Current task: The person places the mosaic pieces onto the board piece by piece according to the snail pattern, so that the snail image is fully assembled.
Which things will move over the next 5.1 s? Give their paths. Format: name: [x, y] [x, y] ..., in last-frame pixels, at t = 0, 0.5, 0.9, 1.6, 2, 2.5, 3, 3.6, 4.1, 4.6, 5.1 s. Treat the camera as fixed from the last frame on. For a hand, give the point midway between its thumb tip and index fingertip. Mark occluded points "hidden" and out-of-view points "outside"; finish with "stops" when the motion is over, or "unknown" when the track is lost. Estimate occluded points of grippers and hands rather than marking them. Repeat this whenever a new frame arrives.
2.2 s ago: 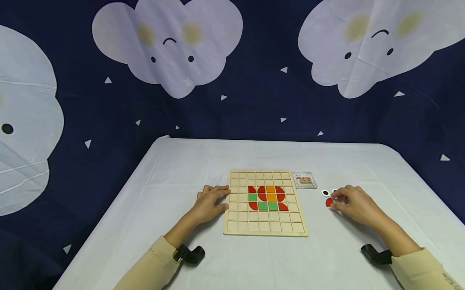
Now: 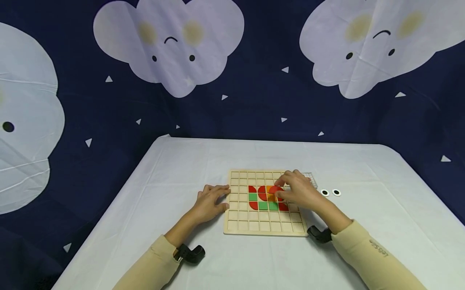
red quarter-circle mosaic piece: [273, 190] [247, 186] [243, 188] stops
round black-and-white eye piece: [325, 193] [325, 193] [325, 193] [325, 193] [325, 193] hidden hidden [324, 192] [325, 192] [316, 188] [281, 181]
right hand: [277, 191] [249, 187] [246, 188] [246, 190] [257, 183] [294, 182] [319, 186] [325, 191] [326, 193] [318, 189] [282, 183]

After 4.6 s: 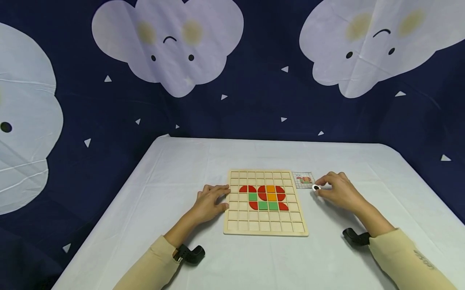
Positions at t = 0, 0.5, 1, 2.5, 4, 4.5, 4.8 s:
round black-and-white eye piece: [316, 188] [280, 180] [257, 178] [252, 181] stops
right hand: [317, 188] [282, 182] [256, 180] [251, 182] [332, 188] [337, 192] [338, 193]

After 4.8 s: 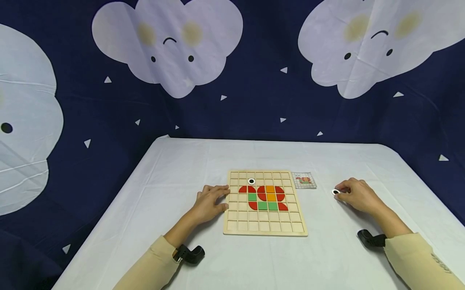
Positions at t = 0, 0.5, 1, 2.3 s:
round black-and-white eye piece: [336, 192] [334, 192] [303, 184] [242, 180]
right hand: [337, 193] [334, 193] [305, 185] [242, 182]

